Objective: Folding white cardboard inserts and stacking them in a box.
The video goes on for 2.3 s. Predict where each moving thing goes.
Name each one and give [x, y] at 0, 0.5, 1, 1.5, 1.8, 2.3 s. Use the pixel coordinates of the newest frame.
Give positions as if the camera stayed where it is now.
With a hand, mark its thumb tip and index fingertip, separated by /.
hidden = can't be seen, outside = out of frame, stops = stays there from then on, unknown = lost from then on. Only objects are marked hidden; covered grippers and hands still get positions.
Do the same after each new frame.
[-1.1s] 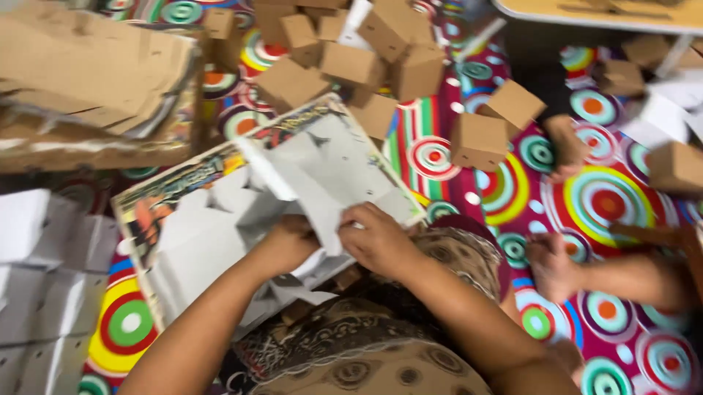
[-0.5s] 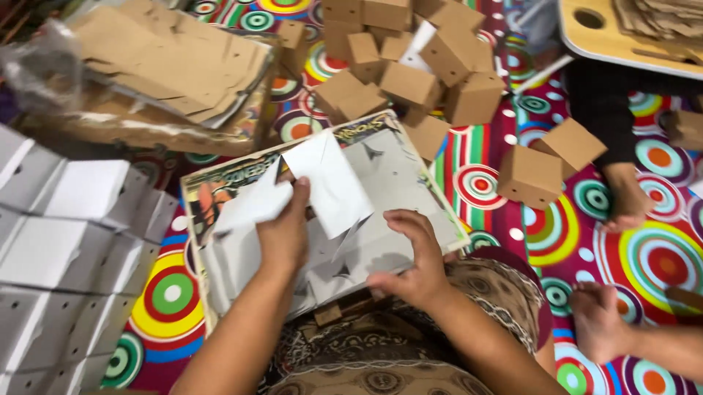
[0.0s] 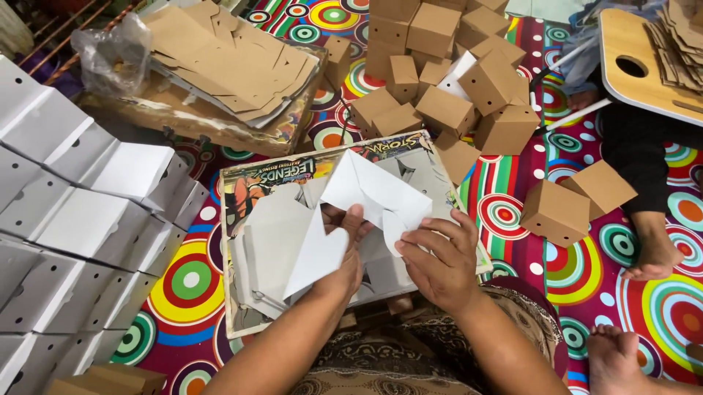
white cardboard box blank: [357, 208] [353, 224] [409, 205] [379, 228] [381, 224] [384, 223]
left hand: [354, 200]/[342, 205] [401, 222]/[390, 210] [450, 271]/[448, 226] [322, 241]/[293, 202] [335, 223]/[333, 205] [346, 232]/[344, 221]
right hand: [401, 251]/[396, 245] [413, 226]/[409, 219] [440, 222]/[436, 216] [444, 217]/[458, 195] [430, 214]/[423, 209] [421, 219]/[415, 227]

